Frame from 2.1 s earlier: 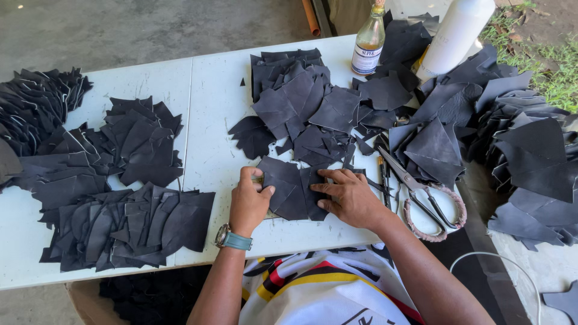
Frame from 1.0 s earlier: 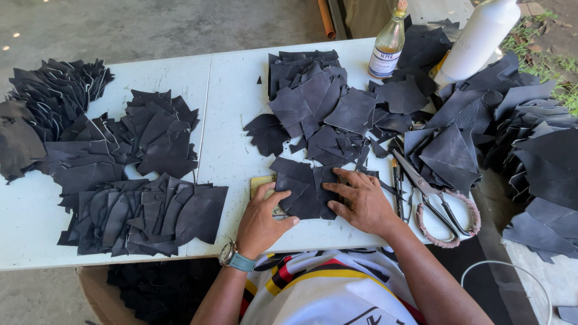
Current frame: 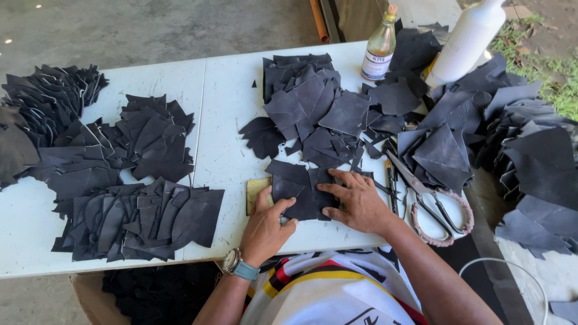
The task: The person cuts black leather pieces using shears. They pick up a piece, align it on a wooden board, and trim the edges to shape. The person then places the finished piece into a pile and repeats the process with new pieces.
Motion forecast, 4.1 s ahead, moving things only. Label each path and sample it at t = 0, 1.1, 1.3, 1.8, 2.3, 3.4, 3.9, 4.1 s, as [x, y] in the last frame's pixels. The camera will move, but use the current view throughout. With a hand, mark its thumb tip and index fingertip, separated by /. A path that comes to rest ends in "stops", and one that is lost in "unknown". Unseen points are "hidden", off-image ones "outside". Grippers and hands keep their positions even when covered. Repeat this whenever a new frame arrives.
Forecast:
black leather piece with seams: [300, 190] [301, 187] [303, 187] [304, 187] [307, 188] [342, 204] stops
left hand: [296, 222]/[293, 200] [300, 213]/[314, 194] [302, 212]/[315, 194] [314, 220]/[316, 193] [317, 221]/[317, 195] [344, 205]/[343, 190] [343, 201]/[340, 200] [343, 203]/[336, 205]
right hand: [326, 213]/[320, 187] [325, 189]/[328, 173] [328, 186]/[327, 165] [334, 204]/[317, 171] [332, 200]/[319, 172] [350, 193]/[346, 185] [353, 193]/[342, 187] [353, 204]/[356, 191]

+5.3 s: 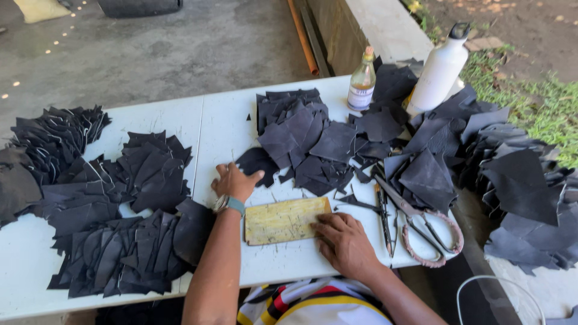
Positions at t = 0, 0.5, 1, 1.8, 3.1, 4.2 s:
large shears with wrapped handles: [412, 213] [412, 213] [412, 213] [412, 213] [413, 224] [351, 230]
black leather piece with a curved edge: [257, 165] [257, 171] [309, 208] [299, 208] [288, 210] [328, 182]
left hand: [260, 172]/[236, 166] [237, 171]/[220, 164] [287, 204]/[276, 190] [269, 204]/[293, 197] [287, 219]/[289, 199] [329, 193]/[323, 184]
right hand: [320, 244]/[313, 224] [323, 229]/[326, 206] [334, 224]/[331, 219] [326, 226]/[322, 220] [424, 252]/[434, 233] [337, 236]/[337, 240]

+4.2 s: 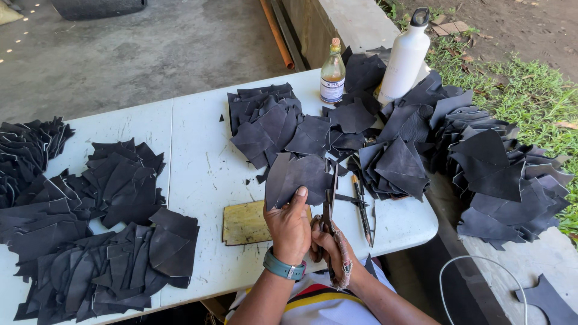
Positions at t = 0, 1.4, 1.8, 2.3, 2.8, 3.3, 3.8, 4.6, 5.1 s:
large shears with wrapped handles: [329, 226] [313, 225] [317, 230] [324, 227] [317, 231] [317, 234] [315, 236] [317, 234] [327, 233]
black leather piece with a curved edge: [298, 181] [285, 170] [270, 165] [282, 175] [273, 171] [273, 171] [272, 174] [283, 183] [298, 198]
left hand: [303, 190]/[296, 182] [301, 197]/[292, 173] [290, 188]/[278, 165] [268, 192]/[272, 170] [292, 188]/[281, 167] [295, 189]/[283, 166] [293, 196]/[279, 169] [304, 207]/[293, 177] [313, 218]/[301, 185]
right hand: [315, 232]/[316, 236] [320, 246]/[300, 253] [309, 247]/[314, 238] [319, 245]/[320, 241] [308, 246]/[314, 238] [308, 244]/[315, 251] [310, 253]/[313, 247] [309, 244]/[315, 250] [316, 240]/[315, 232]

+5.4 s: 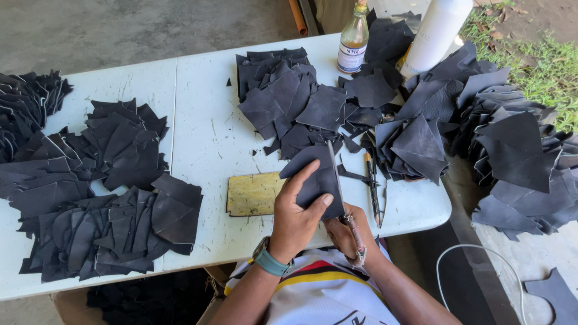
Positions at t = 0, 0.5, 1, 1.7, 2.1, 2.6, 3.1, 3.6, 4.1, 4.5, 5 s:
large shears with wrapped handles: [346, 212] [383, 189] [377, 195] stops
black leather piece with a curved edge: [313, 176] [265, 192] [266, 194] [274, 193] [274, 193] [271, 190] [269, 193] [268, 198] stops
squarish black leather piece: [322, 107] [322, 107] [322, 107] [322, 107] [322, 107] [314, 107] [323, 105] [333, 123] [341, 104] [342, 103] [334, 130]
small yellowish wooden board: [264, 194] [264, 194] [264, 194] [293, 201] [292, 200] [282, 203] stops
small black leather offcut: hidden [315, 183] [323, 200] hidden hidden hidden hidden hidden hidden hidden hidden
left hand: [326, 195]/[315, 163] [264, 194]/[247, 163] [265, 195]/[253, 172] [273, 190]/[261, 171] [266, 190]/[258, 173] [261, 185]/[256, 172] [260, 187]/[256, 171] [262, 193]/[257, 176] stops
right hand: [324, 220]/[329, 225] [396, 206]/[408, 183] [334, 196]/[327, 193] [320, 228]/[309, 208] [324, 218]/[320, 203] [318, 131]/[299, 116] [341, 95]/[344, 86] [338, 116]/[338, 104] [354, 97]/[355, 92] [353, 93]/[356, 84] [341, 125]/[346, 114]

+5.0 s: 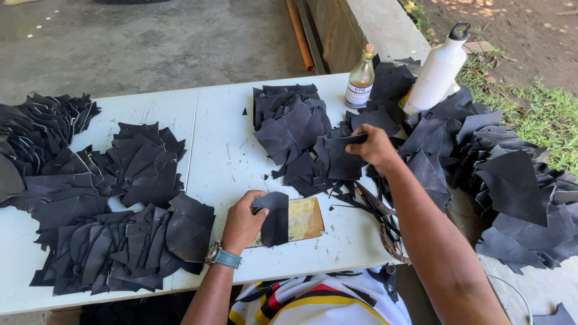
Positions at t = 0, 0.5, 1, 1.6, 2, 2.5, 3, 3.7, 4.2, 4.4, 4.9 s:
black leather piece with a curved edge: [274, 217] [269, 219] [236, 202] stops
squarish black leather piece: [344, 155] [365, 144] [310, 196] [296, 207] [296, 205] [292, 207] [290, 209] [292, 215] [293, 213] [293, 213] [292, 207]
left hand: [266, 210]/[262, 194] [264, 212]/[260, 196] [295, 207]/[286, 186] [293, 225]/[290, 211] stops
right hand: [347, 150]/[352, 140] [377, 133]/[384, 127] [333, 196]/[335, 186] [301, 226]/[300, 191] [301, 223]/[301, 194] [296, 221]/[296, 192] [293, 221]/[292, 191] [294, 199]/[296, 197] [301, 209]/[301, 205] [295, 198]/[297, 197] [299, 219]/[296, 198]

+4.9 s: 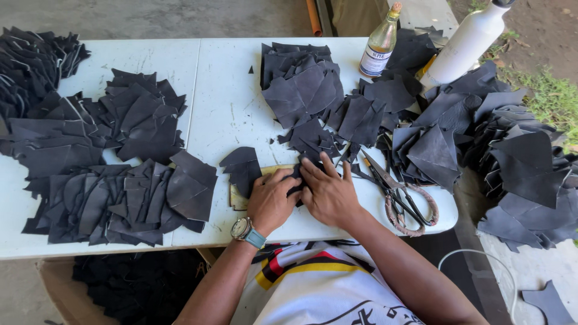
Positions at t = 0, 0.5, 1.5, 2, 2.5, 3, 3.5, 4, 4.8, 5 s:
left hand: [300, 195]/[298, 184] [300, 194]/[297, 185] [302, 193]/[296, 181] [302, 193]/[297, 180] [303, 193]/[298, 180] [305, 194]/[289, 173] stops
right hand: [308, 190]/[305, 169] [307, 195]/[304, 173] [316, 212]/[309, 182] [319, 209]/[314, 184] [320, 208]/[313, 188] [323, 207]/[319, 190] [321, 209]/[316, 190] [321, 206]/[318, 197] [319, 202]/[318, 194] [317, 202]/[316, 192]

